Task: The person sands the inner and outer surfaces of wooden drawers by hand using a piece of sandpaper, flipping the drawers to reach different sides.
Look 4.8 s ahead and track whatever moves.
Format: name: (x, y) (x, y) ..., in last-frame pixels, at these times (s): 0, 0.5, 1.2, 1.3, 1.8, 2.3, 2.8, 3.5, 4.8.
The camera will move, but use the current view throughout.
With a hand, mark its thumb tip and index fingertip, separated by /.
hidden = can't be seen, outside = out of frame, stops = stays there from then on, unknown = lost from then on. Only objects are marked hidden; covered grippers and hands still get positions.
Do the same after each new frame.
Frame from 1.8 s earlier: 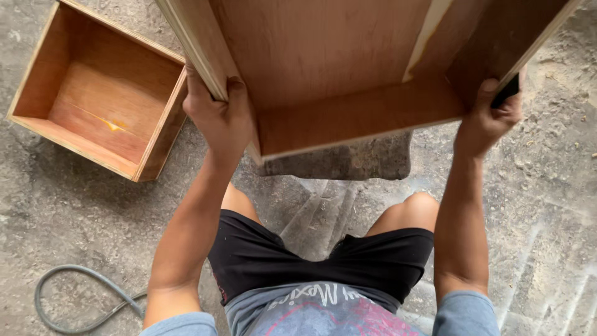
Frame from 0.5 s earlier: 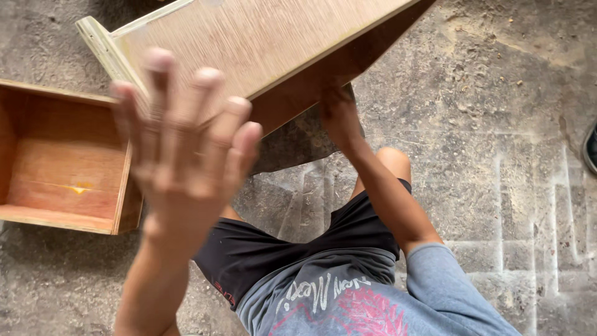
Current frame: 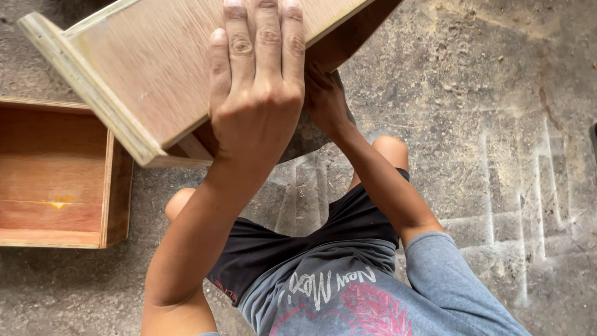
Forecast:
large plywood drawer: (210, 61) (204, 46) (192, 44) (200, 43) (206, 43) (208, 42) (213, 45) (220, 38) (219, 37)
left hand: (273, 48)/(280, 7) (272, 48)/(278, 7) (272, 51)/(275, 10) (275, 48)/(278, 9) (274, 42)/(283, 4) (270, 44)/(278, 6) (276, 36)/(281, 5) (271, 38)/(280, 2) (275, 34)/(281, 2)
right hand: (301, 93)/(296, 76) (283, 69)/(288, 44) (297, 57)/(304, 42) (289, 63)/(300, 43) (289, 62)/(293, 48) (284, 50)/(299, 30) (273, 57)/(287, 23) (274, 85)/(274, 75) (289, 50)/(298, 26)

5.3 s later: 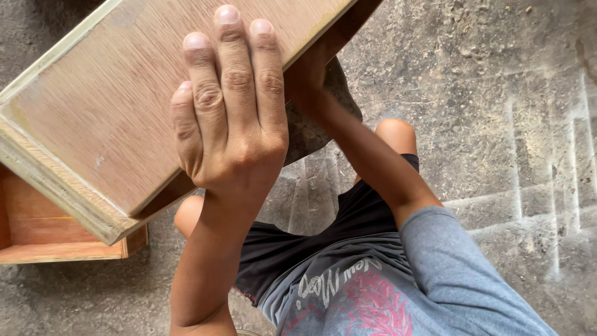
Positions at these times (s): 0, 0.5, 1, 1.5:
large plywood drawer: (173, 93) (167, 99) (150, 107) (159, 103)
left hand: (247, 63)/(254, 19) (242, 73)/(243, 28) (241, 76)/(243, 29) (236, 74)/(244, 29)
right hand: (266, 42)/(274, 3) (281, 59)/(290, 26) (330, 46)/(329, 30) (359, 53)/(350, 34)

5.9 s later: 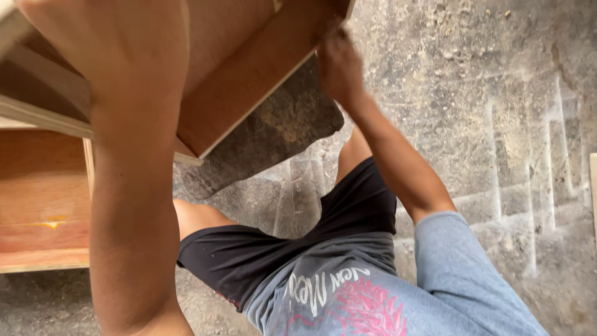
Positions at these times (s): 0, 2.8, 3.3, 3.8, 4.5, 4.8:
large plywood drawer: (205, 56) hidden hidden (217, 86) (220, 87) (225, 90)
right hand: (322, 49)/(325, 26) (202, 142)/(209, 137) (203, 141)/(193, 132) (207, 149)/(207, 140) (209, 148)/(204, 140) (219, 140)/(215, 136)

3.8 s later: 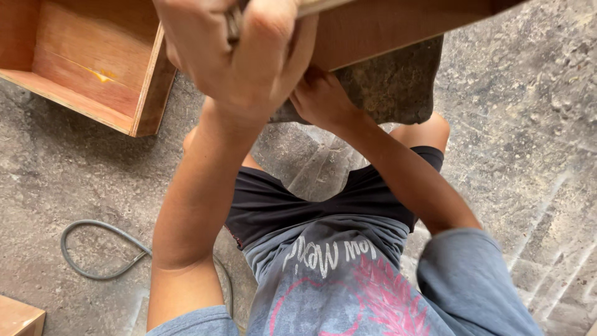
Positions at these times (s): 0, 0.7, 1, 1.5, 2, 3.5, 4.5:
large plywood drawer: (364, 17) (367, 19) (369, 25) outside outside outside (325, 0)
dark piece of sandpaper: hidden hidden hidden (381, 99) (359, 117) (281, 76) (285, 86)
left hand: outside outside/(302, 2) outside/(297, 15) (310, 97)/(284, 74) (346, 119)/(340, 104) (248, 41)/outside (263, 43)/outside
right hand: (287, 82)/(292, 73) (294, 81)/(294, 71) (307, 79)/(307, 72) (378, 102)/(374, 102) (371, 117)/(369, 113) (278, 48)/(288, 45) (280, 62)/(289, 46)

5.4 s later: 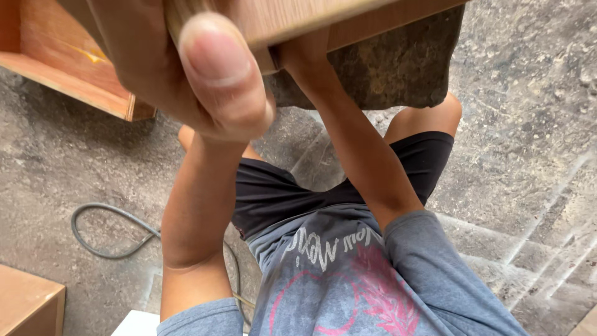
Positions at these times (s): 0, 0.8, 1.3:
large plywood drawer: (312, 11) (339, 25) (348, 4)
dark piece of sandpaper: (276, 58) (316, 49) (275, 42)
left hand: (228, 69)/outside (224, 55)/outside (219, 58)/outside
right hand: (275, 29)/(283, 27) (307, 54)/(315, 44) (269, 22)/(278, 21)

